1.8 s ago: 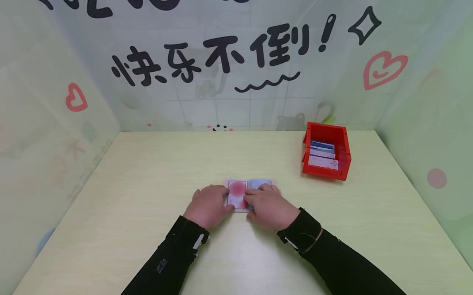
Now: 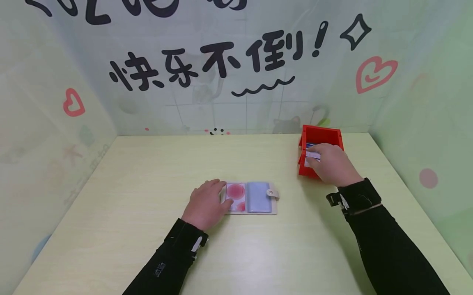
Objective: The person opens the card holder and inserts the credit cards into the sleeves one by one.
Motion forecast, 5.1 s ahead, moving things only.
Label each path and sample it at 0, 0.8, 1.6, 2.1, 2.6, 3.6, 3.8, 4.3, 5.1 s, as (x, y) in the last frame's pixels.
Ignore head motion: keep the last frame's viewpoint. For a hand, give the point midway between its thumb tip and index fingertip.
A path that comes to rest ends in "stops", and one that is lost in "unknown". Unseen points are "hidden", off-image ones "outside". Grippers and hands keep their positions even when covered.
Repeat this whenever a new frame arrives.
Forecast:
pink floral card: (310, 163) (310, 163) (310, 163) (310, 163) (310, 161) (312, 160) (312, 158) (315, 153) (296, 167)
right hand: (301, 158) (308, 161) (308, 163) (309, 164) (309, 164) (308, 161) (308, 160) (309, 155) (294, 155)

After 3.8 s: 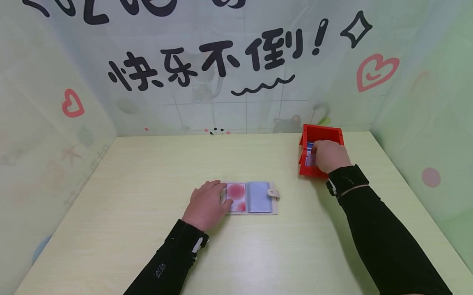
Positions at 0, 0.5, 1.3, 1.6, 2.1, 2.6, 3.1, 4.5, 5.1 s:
pink floral card: (313, 157) (315, 153) (296, 164) (281, 171) (268, 179) (255, 187) (252, 187) (239, 193) (241, 194)
right hand: (308, 160) (310, 154) (294, 154) (281, 160) (269, 168) (258, 176) (257, 176) (259, 194) (259, 195)

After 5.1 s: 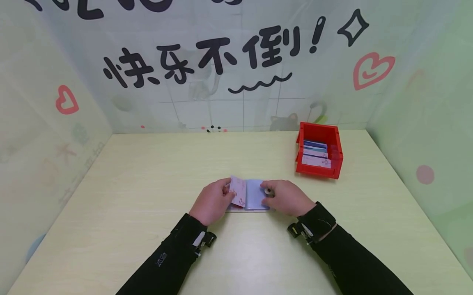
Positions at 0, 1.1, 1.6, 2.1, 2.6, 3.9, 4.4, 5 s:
pink floral card: (238, 192) (241, 194) (242, 193) (242, 193) (245, 193) (252, 194) (256, 194) (259, 194)
left hand: (230, 184) (233, 186) (235, 186) (236, 190) (237, 190) (242, 193) (244, 193) (253, 197)
right hand: (256, 193) (257, 194) (256, 194) (257, 194) (259, 194) (260, 190) (261, 187) (262, 183)

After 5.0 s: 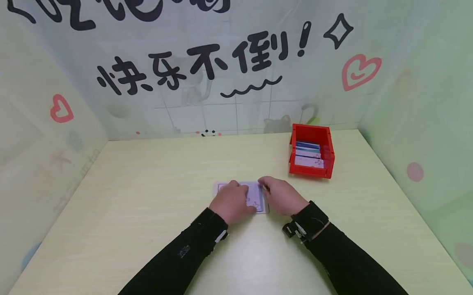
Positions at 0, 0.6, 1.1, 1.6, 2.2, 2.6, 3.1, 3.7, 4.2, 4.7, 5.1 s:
pink floral card: (253, 196) (255, 195) (256, 194) (249, 183) (237, 184) (233, 193) (229, 195) stops
left hand: (247, 199) (252, 197) (250, 198) (251, 191) (238, 187) (227, 187) (222, 191) (220, 198) (219, 195) (217, 191) (218, 190)
right hand: (256, 185) (256, 186) (256, 185) (256, 186) (255, 188) (255, 189) (255, 189) (254, 188) (284, 166) (298, 157) (297, 159)

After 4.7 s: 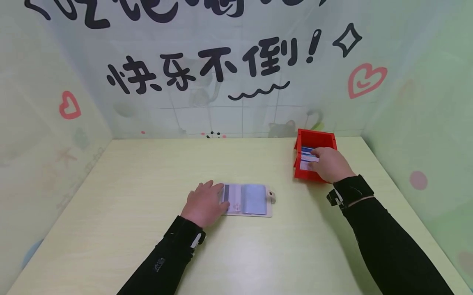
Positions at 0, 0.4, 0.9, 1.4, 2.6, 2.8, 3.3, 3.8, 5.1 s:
pink floral card: (307, 166) (307, 166) (307, 166) (304, 165) (304, 163) (305, 162) (307, 161) (309, 158) (250, 194)
right hand: (304, 162) (302, 163) (302, 164) (302, 165) (304, 166) (304, 166) (303, 163) (302, 153) (246, 184)

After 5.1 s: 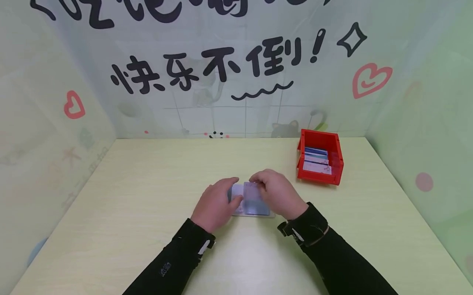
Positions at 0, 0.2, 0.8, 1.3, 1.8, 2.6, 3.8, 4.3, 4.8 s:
pink floral card: (253, 194) (246, 196) (243, 194) (244, 179) (243, 178) (251, 189) (249, 195) stops
left hand: (237, 187) (239, 187) (238, 192) (232, 184) (232, 183) (228, 196) stops

